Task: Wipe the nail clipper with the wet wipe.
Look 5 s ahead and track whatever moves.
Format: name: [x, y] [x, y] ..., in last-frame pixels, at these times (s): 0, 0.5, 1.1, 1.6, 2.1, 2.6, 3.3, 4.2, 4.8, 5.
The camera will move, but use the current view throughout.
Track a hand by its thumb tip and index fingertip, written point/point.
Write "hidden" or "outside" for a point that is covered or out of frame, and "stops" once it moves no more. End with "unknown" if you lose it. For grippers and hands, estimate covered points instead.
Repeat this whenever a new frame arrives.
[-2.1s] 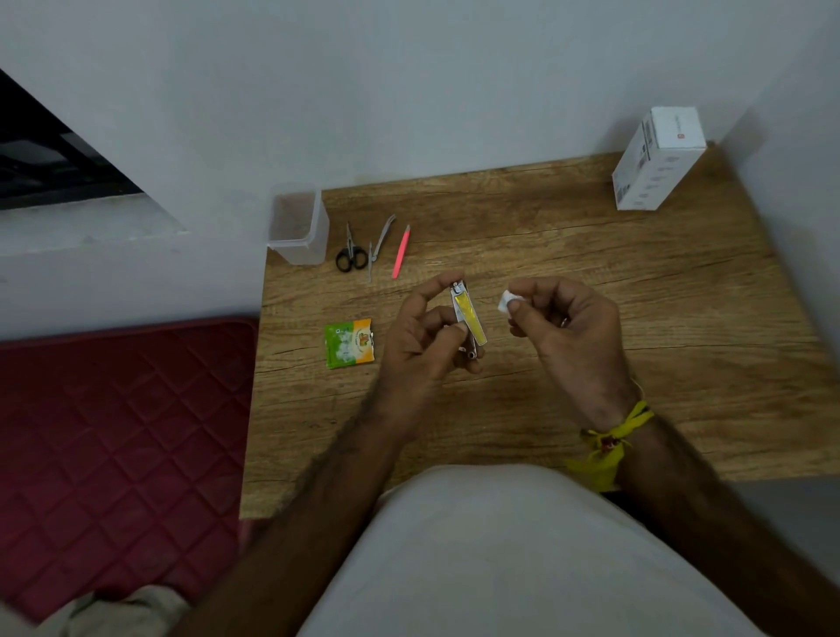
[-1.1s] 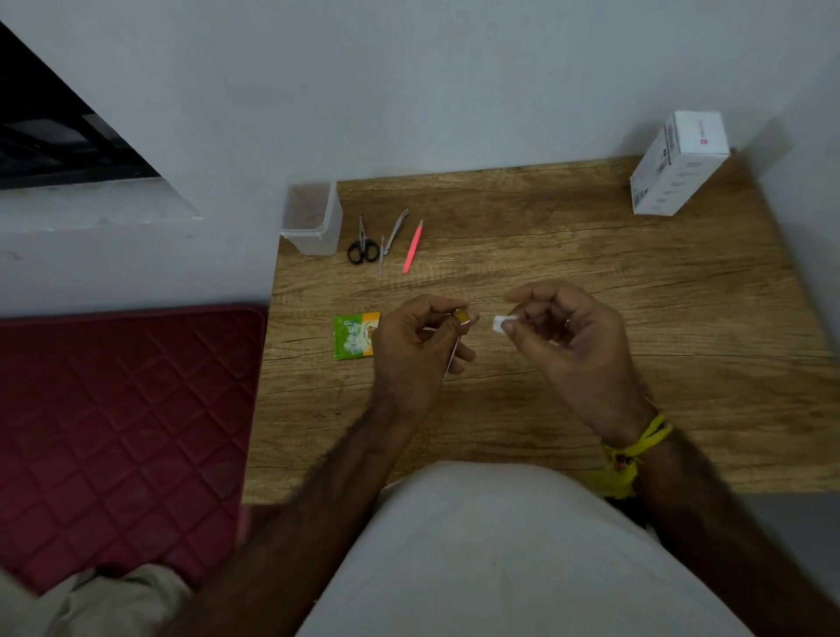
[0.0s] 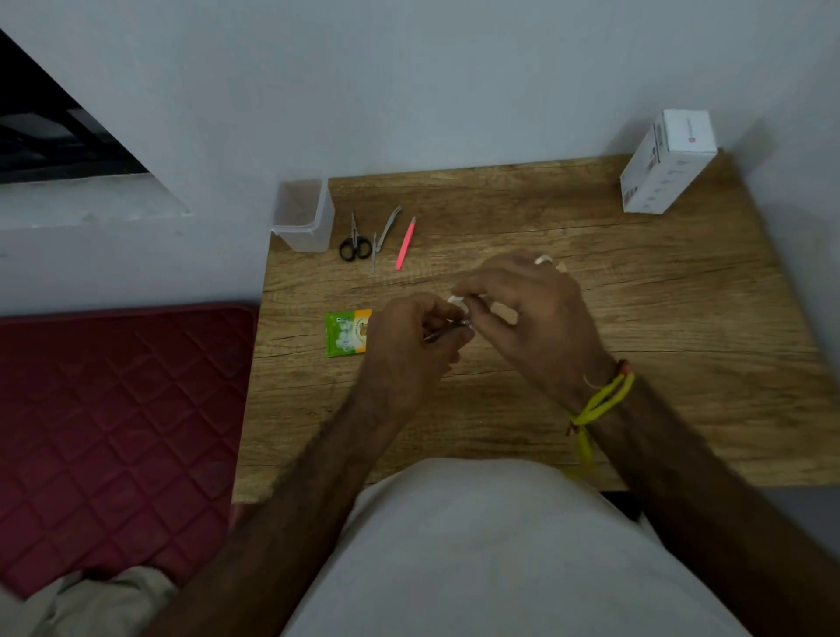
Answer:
silver nail clipper with yellow lever: [449, 326] [466, 311] [543, 384] [597, 436] [578, 379] [532, 311] [487, 322] [480, 322] [489, 311] [486, 316]
small white wet wipe: [458, 303] [497, 298] [468, 317] [589, 302] [651, 310] [567, 279] [514, 291] [484, 303] [493, 294] [496, 299]
left hand: [466, 329]/[460, 322] [456, 309]/[450, 299] [445, 338]/[441, 318] [572, 438]/[567, 394] [571, 380]/[571, 378] [522, 321]/[526, 320] [487, 336]/[491, 313] [476, 339]/[493, 319] [475, 325]/[488, 313] [474, 332]/[488, 318]
right hand: [472, 294]/[460, 285] [501, 300]/[501, 292] [484, 312]/[484, 306] [586, 305]/[590, 296] [647, 312]/[652, 305] [575, 289]/[576, 276] [529, 299]/[521, 287] [508, 312]/[502, 298] [508, 307]/[506, 294] [510, 315]/[505, 300]

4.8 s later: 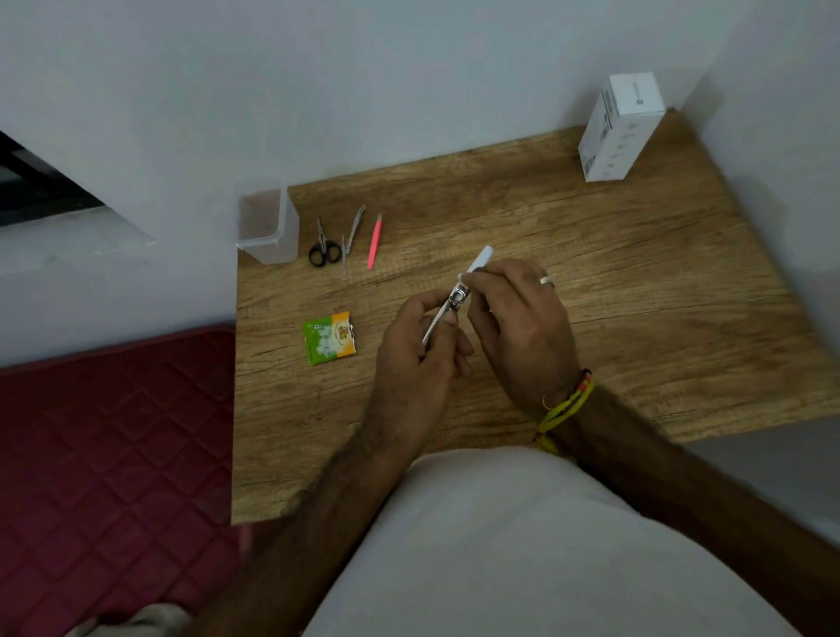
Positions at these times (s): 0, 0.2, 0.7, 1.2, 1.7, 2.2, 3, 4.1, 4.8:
silver nail clipper with yellow lever: [457, 296] [455, 302] [453, 304] [452, 304] [448, 302] [447, 308] [451, 304] [434, 292] [429, 296]
small white wet wipe: [461, 278] [465, 284] [455, 284] [453, 288] [451, 286] [462, 276] [470, 261] [443, 308] [435, 312]
right hand: [477, 289]/[474, 277] [481, 297]/[474, 283] [474, 295]/[467, 282] [475, 290]/[468, 279] [473, 288]/[466, 277] [479, 280]/[469, 270] [488, 263]/[479, 256] [457, 303]/[452, 296] [458, 311]/[448, 302]

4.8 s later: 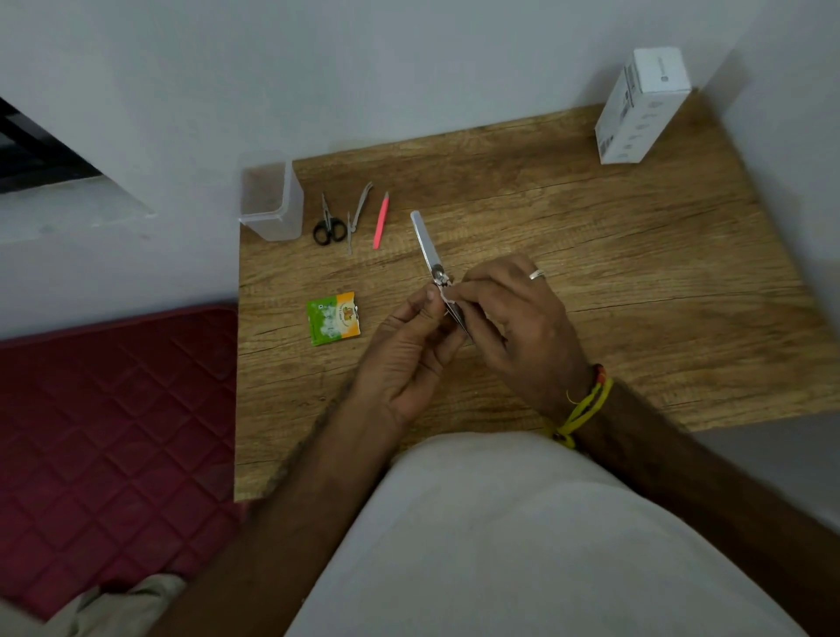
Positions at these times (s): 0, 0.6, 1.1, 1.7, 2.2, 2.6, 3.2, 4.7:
silver nail clipper with yellow lever: [440, 277] [445, 280] [448, 279] [447, 281] [442, 273] [456, 297] [476, 286] [462, 256]
small white wet wipe: [445, 294] [455, 294] [462, 291] [460, 297] [473, 271] [443, 270] [475, 254] [489, 232]
left hand: [443, 297]/[457, 291] [444, 295]/[455, 288] [450, 293]/[460, 285] [445, 292]/[455, 284] [439, 286]/[450, 272] [444, 287]/[444, 276] [467, 300]/[472, 294] [465, 288]/[484, 278]
right hand: [469, 293]/[459, 284] [471, 293]/[462, 283] [483, 287]/[469, 279] [473, 293]/[461, 283] [484, 277]/[477, 267] [450, 274]/[447, 266] [482, 260]/[480, 247] [496, 246]/[487, 235]

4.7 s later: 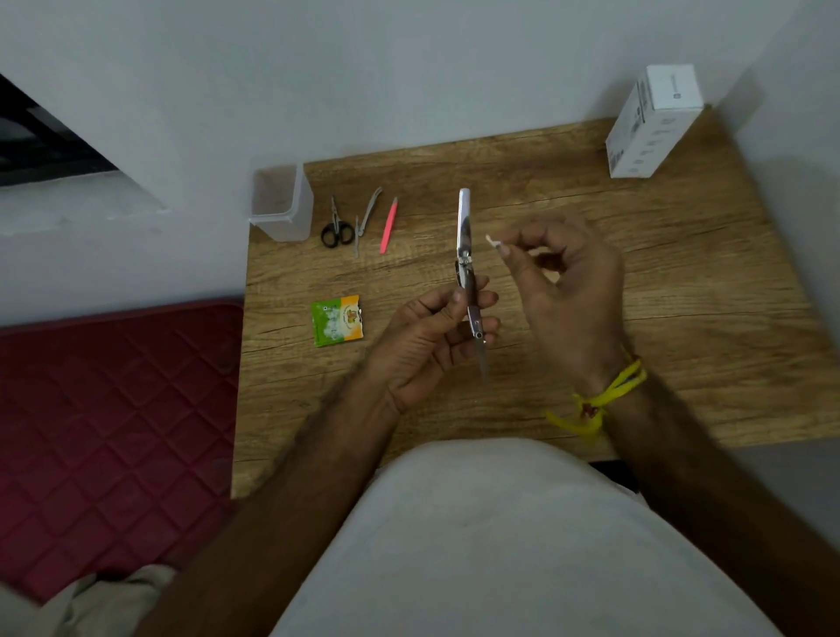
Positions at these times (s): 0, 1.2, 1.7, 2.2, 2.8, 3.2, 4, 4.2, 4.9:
silver nail clipper with yellow lever: [466, 265] [460, 272] [451, 271] [443, 266] [445, 262] [442, 267] stops
small white wet wipe: [493, 243] [467, 293] [461, 291] [462, 293] [465, 289] [458, 300] [459, 302] [460, 310] [458, 316]
left hand: [468, 298]/[487, 289] [465, 305]/[481, 301] [461, 303]/[475, 297] [458, 304]/[472, 300] [445, 282]/[460, 272] [445, 286]/[459, 278] stops
right hand: [501, 257]/[492, 246] [480, 285]/[471, 277] [475, 290]/[468, 280] [475, 292]/[467, 281] [478, 287]/[470, 278] [475, 296]/[468, 287] [475, 301]/[464, 294] [474, 304]/[464, 295] [474, 313]/[462, 306]

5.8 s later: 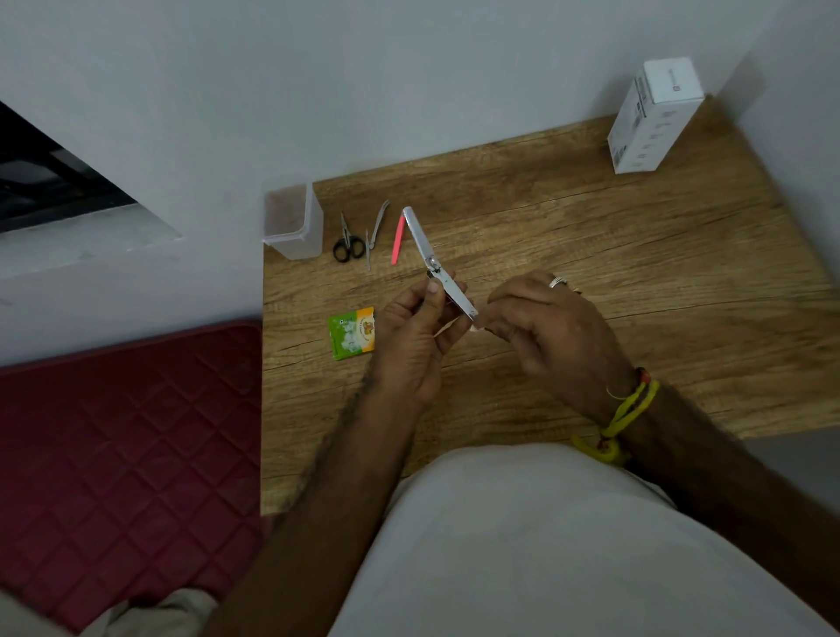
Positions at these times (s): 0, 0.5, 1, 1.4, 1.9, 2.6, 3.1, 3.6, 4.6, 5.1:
silver nail clipper with yellow lever: [437, 271] [437, 271] [425, 267] [426, 268] [421, 268] [414, 268] [415, 269] [415, 268] [399, 289] [401, 289]
small white wet wipe: [475, 327] [490, 319] [485, 316] [480, 323] [477, 320] [477, 317] [474, 322] [474, 320] [473, 306] [473, 313]
left hand: [436, 281]/[452, 278] [457, 290]/[447, 272] [447, 286]/[440, 268] [444, 285]/[435, 266] [440, 287]/[432, 264] [432, 284]/[420, 259] [433, 283]/[421, 258] [434, 282]/[423, 260] [459, 297]/[431, 289] [457, 299]/[420, 285]
right hand: [506, 312]/[486, 311] [506, 315]/[494, 310] [512, 307]/[498, 298] [503, 316]/[489, 310] [498, 312]/[488, 306] [503, 312]/[490, 305] [493, 316]/[481, 310] [493, 318]/[481, 308] [497, 304]/[487, 294] [497, 312]/[485, 303]

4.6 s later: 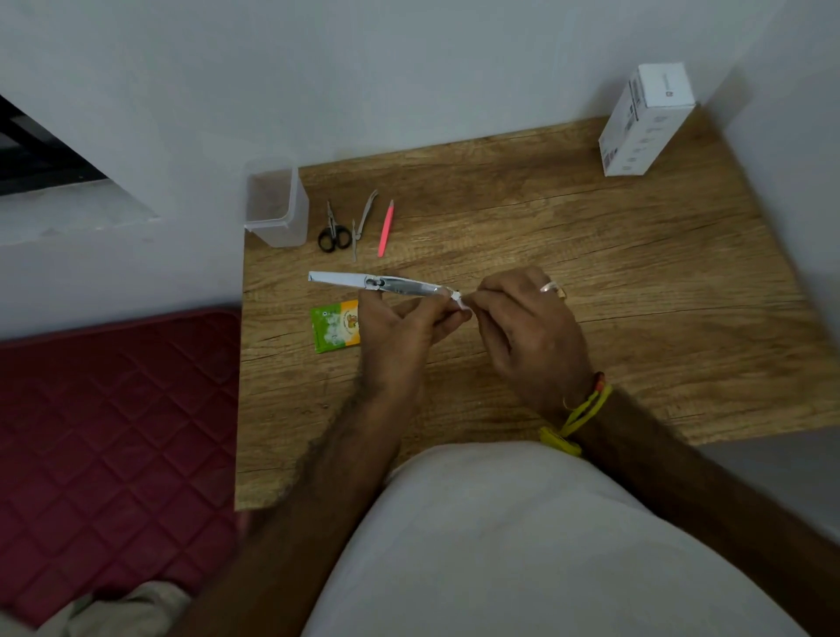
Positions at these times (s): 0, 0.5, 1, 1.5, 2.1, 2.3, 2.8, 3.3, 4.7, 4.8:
small white wet wipe: [461, 303] [460, 311] [462, 316] [471, 319] [491, 311] [479, 317] [468, 317] [453, 310] [458, 310] [460, 317]
left hand: [447, 295]/[419, 284] [444, 296]/[408, 280] [443, 293]/[406, 279] [435, 291]/[401, 279] [428, 291]/[390, 278] [430, 289]/[392, 277] [437, 293]/[395, 276] [440, 298]/[398, 278] [439, 299]/[414, 288] [432, 296]/[407, 285]
right hand: [485, 303]/[475, 292] [484, 311]/[473, 301] [483, 312]/[472, 303] [487, 315]/[478, 307] [512, 308]/[501, 301] [501, 313]/[490, 305] [484, 317]/[474, 307] [475, 312]/[464, 302] [476, 309]/[467, 303] [480, 314]/[470, 309]

